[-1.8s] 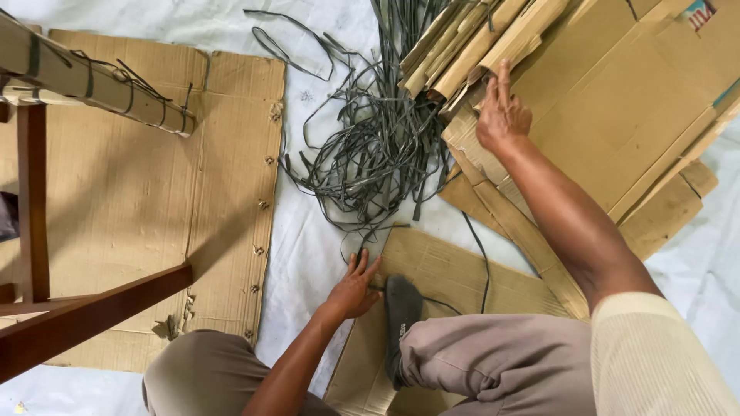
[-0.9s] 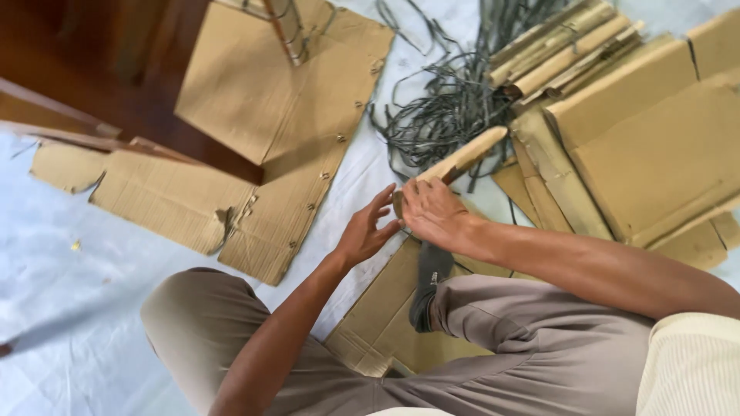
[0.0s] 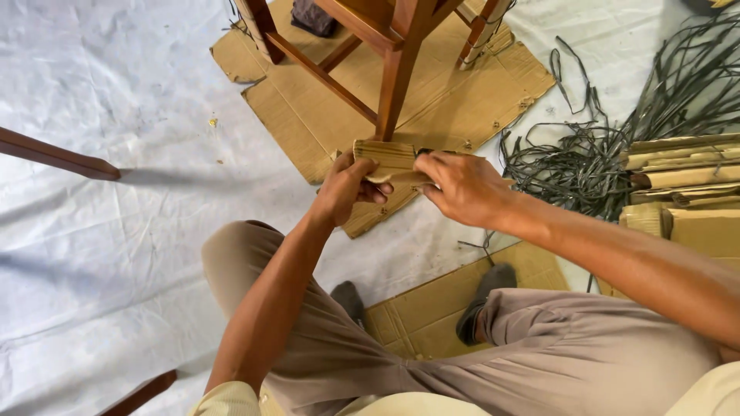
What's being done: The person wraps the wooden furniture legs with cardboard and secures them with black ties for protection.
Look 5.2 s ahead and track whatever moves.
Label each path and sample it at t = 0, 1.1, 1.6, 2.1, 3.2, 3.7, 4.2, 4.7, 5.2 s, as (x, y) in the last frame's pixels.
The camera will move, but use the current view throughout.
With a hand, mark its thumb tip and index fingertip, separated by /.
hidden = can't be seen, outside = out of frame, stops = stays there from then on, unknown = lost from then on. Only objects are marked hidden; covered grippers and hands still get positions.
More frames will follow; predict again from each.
folded cardboard strip: (391, 162) (353, 91) (350, 83) (352, 91) (366, 114) (372, 119) stops
left hand: (371, 160)/(380, 151) (344, 86)/(343, 73) (354, 101)/(328, 57) (367, 98)/(358, 71) (383, 120)/(376, 94) (377, 161)/(342, 115) (405, 210)/(404, 190) (411, 221)/(413, 200) (405, 218)/(407, 197)
right hand: (419, 190)/(424, 172) (351, 102)/(361, 70) (337, 94)/(361, 71) (336, 98)/(365, 76) (354, 125)/(381, 105) (387, 156)/(410, 138) (437, 193)/(453, 187) (468, 209)/(482, 192) (465, 206)/(464, 201)

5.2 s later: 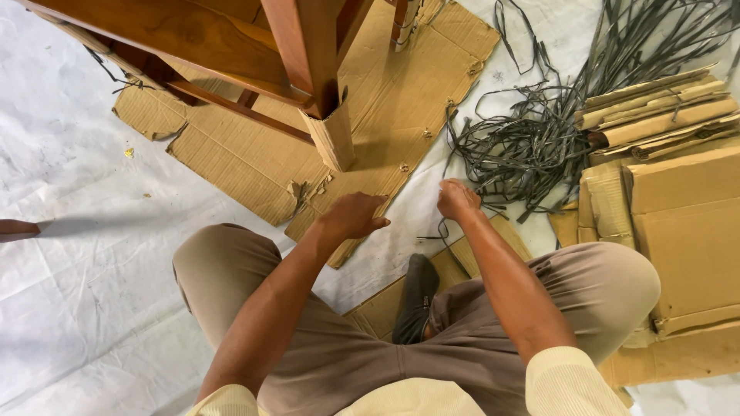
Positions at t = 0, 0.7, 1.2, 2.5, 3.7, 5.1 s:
folded cardboard strip: (332, 138) (332, 138) (332, 138) (307, 123) (299, 128) (269, 131)
black tie strip: (443, 185) (399, 162) (372, 149) (311, 133) (310, 119) (284, 132)
left hand: (387, 224)/(384, 201) (375, 178)/(378, 171) (313, 139)/(330, 143) (328, 136)/(300, 97) (293, 94)/(318, 89) (292, 124)/(300, 123)
right hand: (443, 194)/(440, 188) (404, 164)/(399, 160) (388, 156)/(393, 162) (306, 137)/(319, 96) (288, 120)/(302, 88) (325, 150)/(333, 151)

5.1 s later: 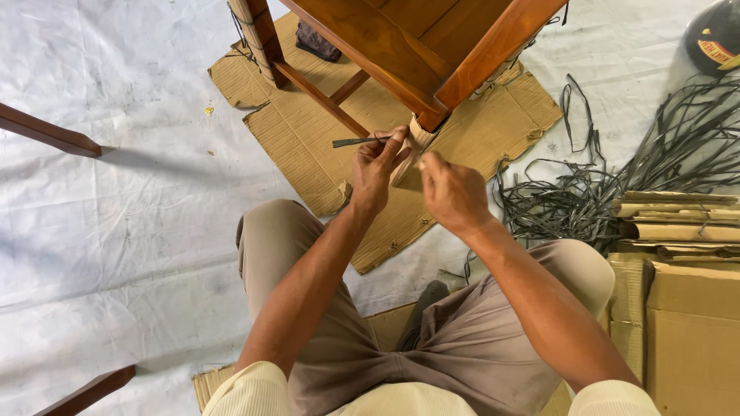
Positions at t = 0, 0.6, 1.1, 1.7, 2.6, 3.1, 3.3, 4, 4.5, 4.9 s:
black tie strip: (387, 140) (394, 143) (393, 201) (379, 148) (404, 138) (401, 140) (401, 139) (416, 142) stops
left hand: (396, 135)/(401, 136) (393, 163)/(394, 163) (400, 186)/(398, 170) (403, 154)/(402, 126) (400, 144)/(404, 139) (400, 145)/(405, 144) (399, 144)/(403, 142) (396, 141)/(397, 144) (395, 139)/(397, 144) (386, 149)/(385, 149)
right hand: (422, 167)/(426, 170) (365, 152)/(371, 152) (355, 124)/(362, 123) (382, 167)/(379, 144) (440, 114)/(434, 104) (429, 107)/(430, 96) (447, 102)/(446, 94) (467, 110)/(457, 116) (497, 121)/(480, 144) (465, 153)/(444, 170)

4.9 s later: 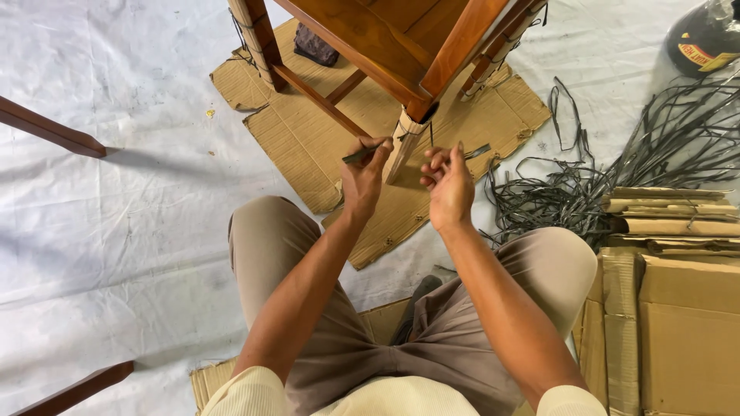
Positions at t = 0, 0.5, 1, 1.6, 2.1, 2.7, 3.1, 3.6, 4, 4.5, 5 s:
left hand: (386, 144)/(386, 144) (400, 159)/(400, 159) (399, 159)/(403, 161) (401, 161)/(403, 164) (398, 166)/(401, 167) (403, 176)/(406, 169) (398, 167)/(400, 174) (397, 169)/(395, 159) (396, 157)/(390, 171) (394, 150)/(397, 156) (395, 158)/(401, 155)
right hand: (463, 146)/(442, 163) (425, 161)/(411, 161) (399, 173)/(395, 190) (386, 182)/(389, 186) (386, 191)/(393, 187) (402, 156)/(408, 160) (412, 156)/(413, 155) (410, 164)/(405, 153) (407, 164)/(405, 157) (407, 160)/(409, 159) (409, 157)/(411, 154)

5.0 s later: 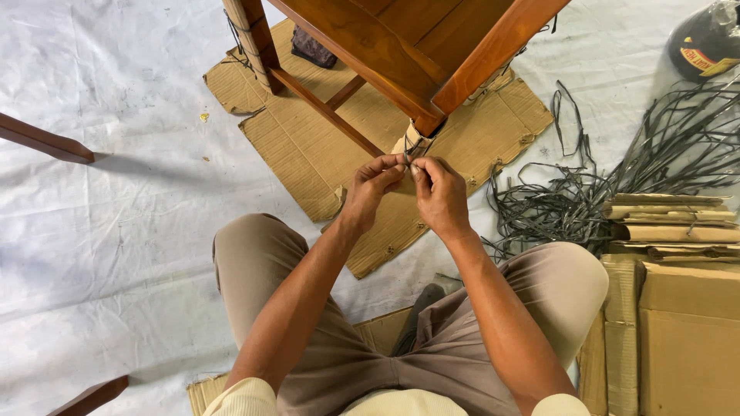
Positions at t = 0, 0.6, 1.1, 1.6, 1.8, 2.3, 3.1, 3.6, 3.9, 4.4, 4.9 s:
left hand: (399, 166)/(405, 163) (406, 175)/(401, 171) (397, 171)/(392, 170) (397, 180)/(404, 173) (396, 182)/(403, 175) (385, 155)/(390, 151) (409, 180)/(406, 176) (406, 157)/(408, 148) (404, 163)/(417, 145) (406, 163)/(410, 149) (405, 156)/(409, 147)
right hand: (414, 167)/(416, 164) (428, 172)/(430, 166) (447, 144)/(455, 144) (446, 153)/(445, 141) (441, 164)/(438, 156) (446, 144)/(440, 140) (422, 170)/(413, 156) (414, 159)/(417, 154) (415, 160)/(419, 158) (419, 161)/(421, 152) (420, 155)/(425, 152)

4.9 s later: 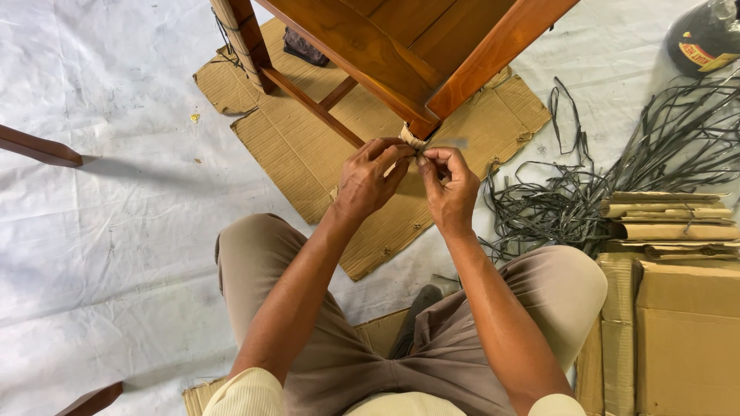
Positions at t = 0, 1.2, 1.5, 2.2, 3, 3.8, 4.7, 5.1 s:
left hand: (406, 160)/(410, 152) (407, 160)/(409, 148) (411, 161)/(406, 151) (402, 142)/(399, 142) (421, 164)/(393, 140) (447, 233)/(440, 228) (439, 243)/(435, 234) (435, 245)/(430, 236)
right hand: (421, 159)/(426, 156) (418, 166)/(413, 159) (420, 165)/(415, 159) (419, 168)/(423, 171) (411, 187)/(414, 181) (468, 234)/(476, 226) (503, 211)/(525, 200) (503, 208)/(514, 205)

